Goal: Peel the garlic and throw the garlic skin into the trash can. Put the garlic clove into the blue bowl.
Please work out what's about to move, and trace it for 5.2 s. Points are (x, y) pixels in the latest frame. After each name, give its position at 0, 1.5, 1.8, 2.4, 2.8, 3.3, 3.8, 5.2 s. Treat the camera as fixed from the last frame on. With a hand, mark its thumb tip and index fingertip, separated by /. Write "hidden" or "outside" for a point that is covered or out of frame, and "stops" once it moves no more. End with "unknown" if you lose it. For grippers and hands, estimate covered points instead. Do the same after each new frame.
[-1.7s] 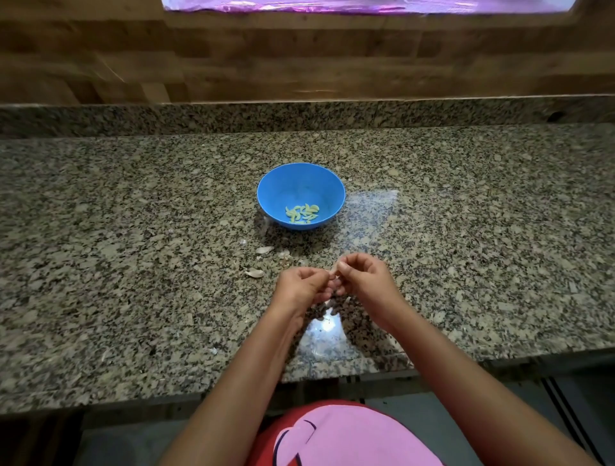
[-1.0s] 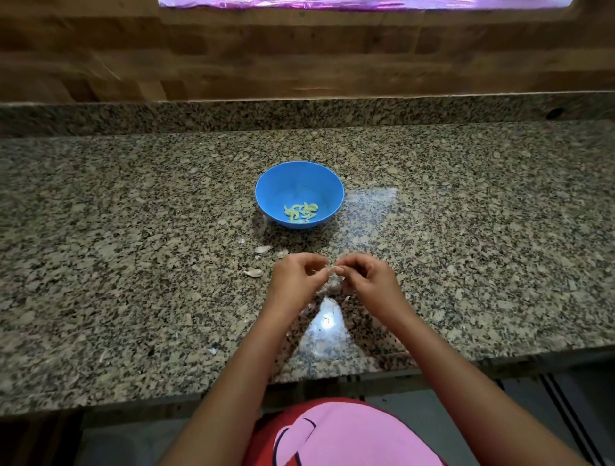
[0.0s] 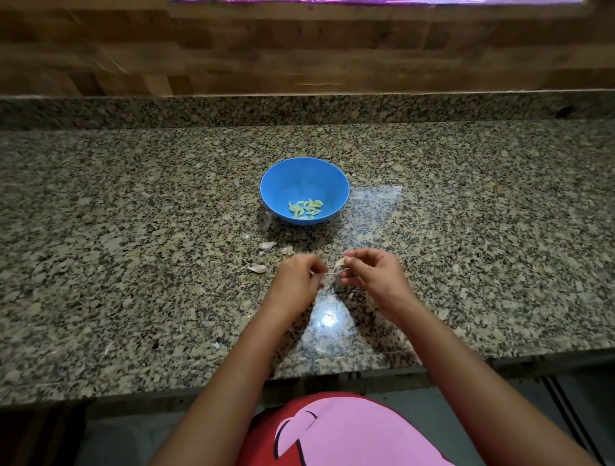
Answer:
small garlic clove: (339, 263) (349, 246) (346, 248) (346, 248) (346, 248) (346, 248) (346, 248) hidden
bunch of garlic skin: hidden (329, 275) (320, 279) (287, 272) (290, 276) (288, 274) (50, 435) outside
left hand: (323, 269)/(327, 264) (327, 270)/(326, 271) (317, 276)/(317, 273) (282, 272)/(284, 265) (283, 276)/(286, 269) (279, 281)/(280, 272) (46, 443)/(29, 449) outside
right hand: (347, 262)/(344, 259) (349, 249)/(350, 248) (352, 251)/(355, 244) (288, 270)/(296, 235) (302, 287)/(296, 273) (300, 275)/(293, 273) (81, 427)/(62, 430) outside

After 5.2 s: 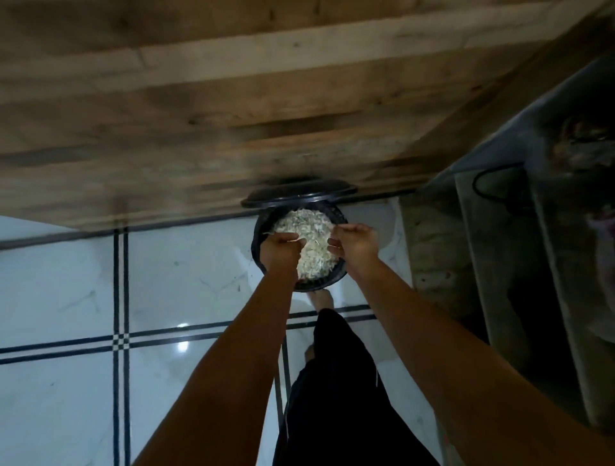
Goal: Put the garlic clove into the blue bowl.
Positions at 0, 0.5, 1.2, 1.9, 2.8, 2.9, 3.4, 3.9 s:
left hand: (303, 243)/(302, 240) outside unknown
right hand: (330, 232)/(334, 232) outside outside outside unknown

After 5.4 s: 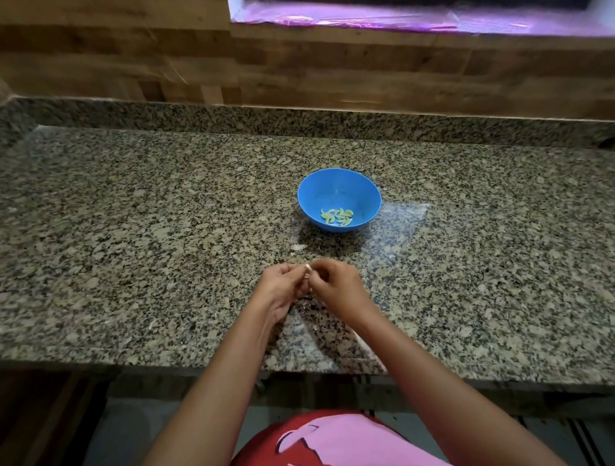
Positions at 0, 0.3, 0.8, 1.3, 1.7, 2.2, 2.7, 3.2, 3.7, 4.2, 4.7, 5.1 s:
garlic clove: (307, 269) (308, 274) (304, 261) (303, 262) (299, 259) (300, 265) (313, 271) (325, 276) (336, 282) (344, 275) (346, 273) (350, 284)
left hand: (307, 271)/(312, 272) (307, 275)/(307, 271) (303, 259)/(304, 257) (297, 263)/(300, 261) (287, 275)/(289, 260) (297, 265)/(297, 258) (312, 273)/(313, 268) (319, 299)/(318, 289) (328, 281)/(331, 282) (335, 275)/(336, 276) (341, 274)/(338, 277) (341, 276)/(336, 276)
right hand: (310, 273)/(305, 276) (311, 275)/(302, 275) (304, 260)/(299, 265) (306, 267)/(299, 268) (297, 260)/(300, 265) (297, 264)/(295, 262) (355, 281)/(352, 282) (355, 284)/(349, 285) (335, 280)/(336, 285) (359, 280)/(350, 278) (347, 275)/(346, 280) (351, 286)/(353, 281)

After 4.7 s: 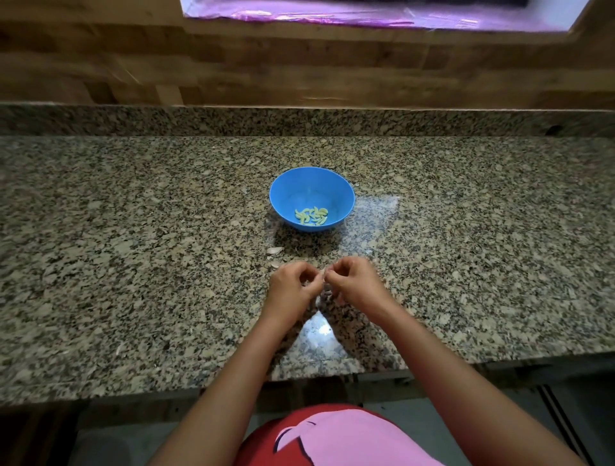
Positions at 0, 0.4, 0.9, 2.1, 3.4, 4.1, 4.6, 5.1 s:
garlic clove: (325, 273) (330, 284) (324, 271) (323, 270) (328, 257) (330, 256) stops
left hand: (321, 274)/(317, 277) (320, 276)/(316, 276) (325, 272)/(320, 272) (317, 266)/(316, 263) (326, 254)/(320, 259) (327, 253)/(330, 259) (326, 255)/(332, 260) (329, 251)/(333, 255)
right hand: (326, 275)/(325, 280) (331, 285)/(333, 280) (323, 274)/(325, 272) (325, 271)/(334, 260) (331, 258)/(326, 257) (337, 254)/(329, 255) stops

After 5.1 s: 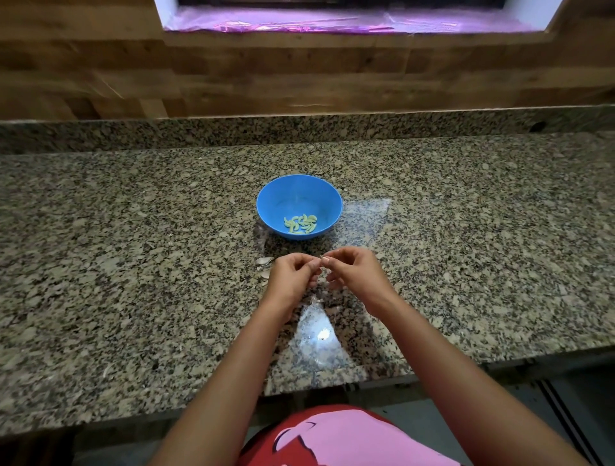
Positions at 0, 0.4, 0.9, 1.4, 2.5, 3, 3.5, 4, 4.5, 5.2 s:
garlic clove: (321, 259) (315, 261) (320, 264) (320, 260) (329, 261) (323, 264) (326, 261) (326, 263) (326, 265) (331, 274)
right hand: (324, 260)/(323, 260) (332, 263)/(326, 263) (322, 263)/(322, 263) (322, 263)/(320, 260) (331, 263)/(332, 267) (324, 265)/(321, 265) (326, 262)/(328, 266) (325, 263)/(331, 267) (324, 264)/(328, 270) (333, 276)/(336, 273)

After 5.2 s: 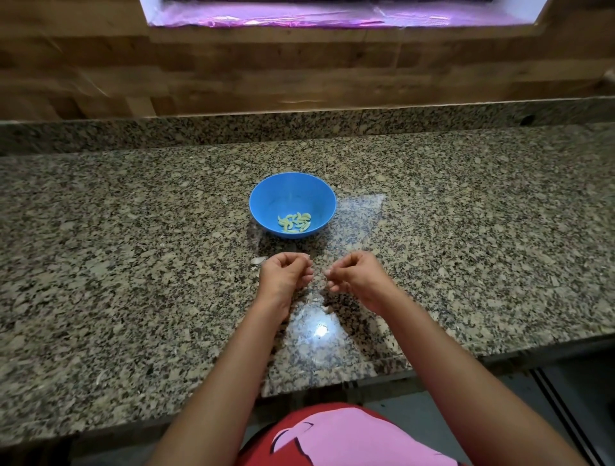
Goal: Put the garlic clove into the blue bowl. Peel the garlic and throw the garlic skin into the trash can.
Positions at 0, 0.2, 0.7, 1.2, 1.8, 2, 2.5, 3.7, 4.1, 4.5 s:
garlic clove: (327, 273) (325, 268) (327, 251) hidden hidden hidden hidden hidden hidden hidden
bunch of garlic skin: hidden hidden hidden hidden hidden hidden (325, 313) outside outside outside
left hand: (308, 257)/(309, 258) (324, 267)/(318, 262) (310, 276)/(313, 267) (329, 303)/(317, 265) (332, 318)/(324, 280) (335, 312)/(335, 280) (312, 328)/(320, 311) outside outside outside
right hand: (328, 274)/(331, 272) (332, 276)/(325, 272) (336, 255)/(329, 250) (332, 272)/(324, 258) (335, 290)/(337, 271) (337, 294)/(340, 274) (332, 323)/(328, 319) outside outside outside

